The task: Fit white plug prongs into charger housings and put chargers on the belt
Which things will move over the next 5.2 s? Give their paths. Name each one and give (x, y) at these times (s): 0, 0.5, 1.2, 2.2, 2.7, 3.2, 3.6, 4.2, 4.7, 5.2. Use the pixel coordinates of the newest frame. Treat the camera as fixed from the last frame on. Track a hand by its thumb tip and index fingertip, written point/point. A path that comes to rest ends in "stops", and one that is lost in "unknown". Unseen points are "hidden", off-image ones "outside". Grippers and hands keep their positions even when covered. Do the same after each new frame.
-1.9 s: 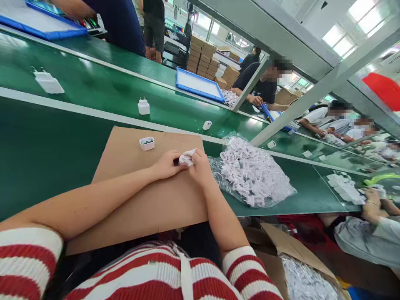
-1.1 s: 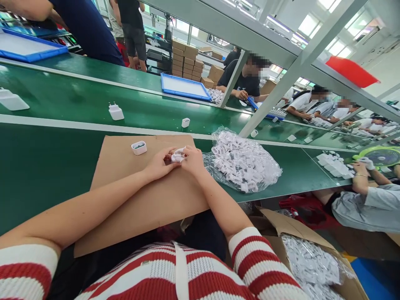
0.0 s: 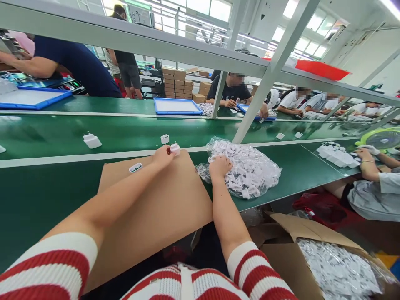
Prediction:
white charger housing: (175, 150) (177, 138) (126, 145) stops
white charger housing: (165, 139) (169, 152) (172, 162) (182, 180) (184, 182) (187, 183) (183, 180) (166, 140) (155, 141) (155, 141)
white charger housing: (136, 167) (136, 167) (136, 167) (136, 167) (136, 167) (136, 167) (136, 167) (138, 168) (139, 168) (151, 180)
white plug prong insert: hidden hidden (191, 161) (184, 176) (184, 178) (183, 179) (182, 175) hidden hidden hidden
white plug prong insert: hidden hidden hidden hidden hidden hidden hidden hidden (201, 163) (167, 173)
left hand: (175, 153)/(173, 151) (176, 137)/(166, 132) (175, 167)/(174, 163) (185, 185)/(181, 184) (185, 185)/(182, 184) (185, 185)/(182, 184) (185, 184)/(184, 177) (172, 145)/(167, 141) (149, 169)/(140, 159) (162, 183)/(160, 175)
right hand: (217, 164)/(214, 160) (216, 161)/(214, 157) (189, 165)/(191, 157) (190, 179)/(181, 179) (192, 181)/(182, 180) (192, 179)/(183, 180) (183, 176)/(180, 168) (222, 162)/(221, 161) (199, 164)/(204, 158) (165, 176)/(166, 169)

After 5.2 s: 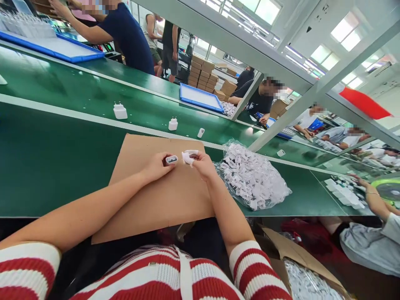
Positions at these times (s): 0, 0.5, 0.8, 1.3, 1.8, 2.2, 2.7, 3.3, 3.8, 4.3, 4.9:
white charger housing: (171, 160) (170, 163) (167, 162) (166, 163) (163, 162) (161, 162) (168, 164) (196, 117) (125, 107) stops
white charger housing: (201, 133) (201, 133) (201, 133) (201, 133) (201, 133) (201, 133) (201, 133) (201, 133) (188, 134) (169, 137) (174, 159)
white plug prong insert: (186, 157) (186, 161) (180, 164) (182, 166) (179, 164) (177, 164) (177, 162) hidden hidden hidden hidden
white plug prong insert: hidden hidden hidden hidden hidden hidden hidden hidden hidden (232, 154) (188, 157)
left hand: (176, 165)/(175, 157) (179, 173)/(179, 167) (179, 172)/(175, 169) (179, 173)/(175, 170) (179, 173)/(175, 170) (178, 172)/(173, 170) (178, 172)/(174, 169) (185, 124)/(180, 122) unknown
right hand: (185, 160)/(185, 153) (183, 160)/(184, 155) (181, 168)/(176, 162) (179, 162)/(180, 155) (178, 165)/(177, 164) (182, 167)/(176, 166) (178, 167)/(175, 159) (226, 160)/(227, 161) (225, 159)/(224, 155) (232, 159)/(233, 154) (183, 156)/(185, 157)

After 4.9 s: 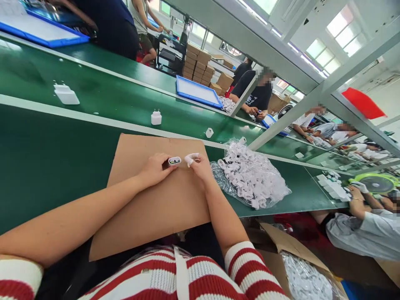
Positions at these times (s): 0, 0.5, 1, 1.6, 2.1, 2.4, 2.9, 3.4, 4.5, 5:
white charger housing: (174, 161) (172, 167) (169, 168) (169, 168) (187, 170) (164, 122) (97, 100) stops
white charger housing: (209, 133) (209, 133) (209, 133) (209, 133) (209, 133) (209, 133) (168, 123) (173, 150) (177, 167) (177, 165)
white plug prong insert: (189, 159) (188, 160) (181, 164) (180, 164) hidden hidden hidden hidden hidden hidden
white plug prong insert: hidden hidden hidden hidden hidden hidden (221, 157) (197, 160) (181, 163) (180, 162)
left hand: (175, 166)/(173, 162) (180, 175)/(179, 168) (180, 173)/(176, 172) (180, 174)/(178, 171) (179, 169)/(175, 166) (158, 127)/(152, 122) (171, 129)/(174, 115) (175, 154)/(176, 150) (179, 170)/(176, 168) (179, 170)/(176, 169)
right hand: (184, 158)/(186, 159) (185, 161)/(187, 157) (180, 169)/(176, 165) (184, 169)/(179, 170) (194, 162)/(195, 152) (225, 166)/(225, 162) (219, 157)/(223, 156) (199, 158)/(197, 151) (184, 165)/(177, 161) (185, 166)/(178, 167)

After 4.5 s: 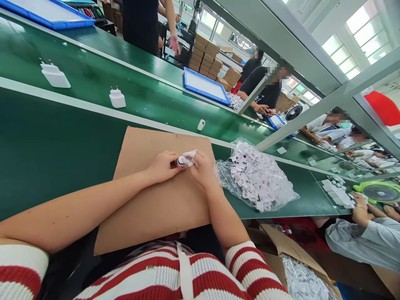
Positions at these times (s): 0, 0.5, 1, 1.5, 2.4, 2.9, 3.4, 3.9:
white charger housing: (182, 163) (183, 162) (186, 162) (170, 112) (139, 103) stops
white charger housing: (201, 125) (201, 125) (201, 125) (201, 125) (207, 141) (201, 167) (192, 166) (192, 165)
white plug prong insert: hidden hidden hidden hidden (237, 153) (203, 163) (200, 160) (194, 162)
left hand: (186, 166)/(182, 165) (186, 166)/(182, 165) (186, 166)/(182, 162) (169, 117)/(162, 113) (190, 143)/(190, 137) (194, 169)/(191, 163) (193, 171)/(190, 165) (193, 170)/(188, 167)
right hand: (191, 162)/(183, 157) (191, 163)/(184, 164) (188, 161)/(182, 159) (238, 161)/(237, 158) (240, 157)/(237, 151) (204, 164)/(201, 160) (199, 159)/(198, 153) (197, 165)/(191, 162)

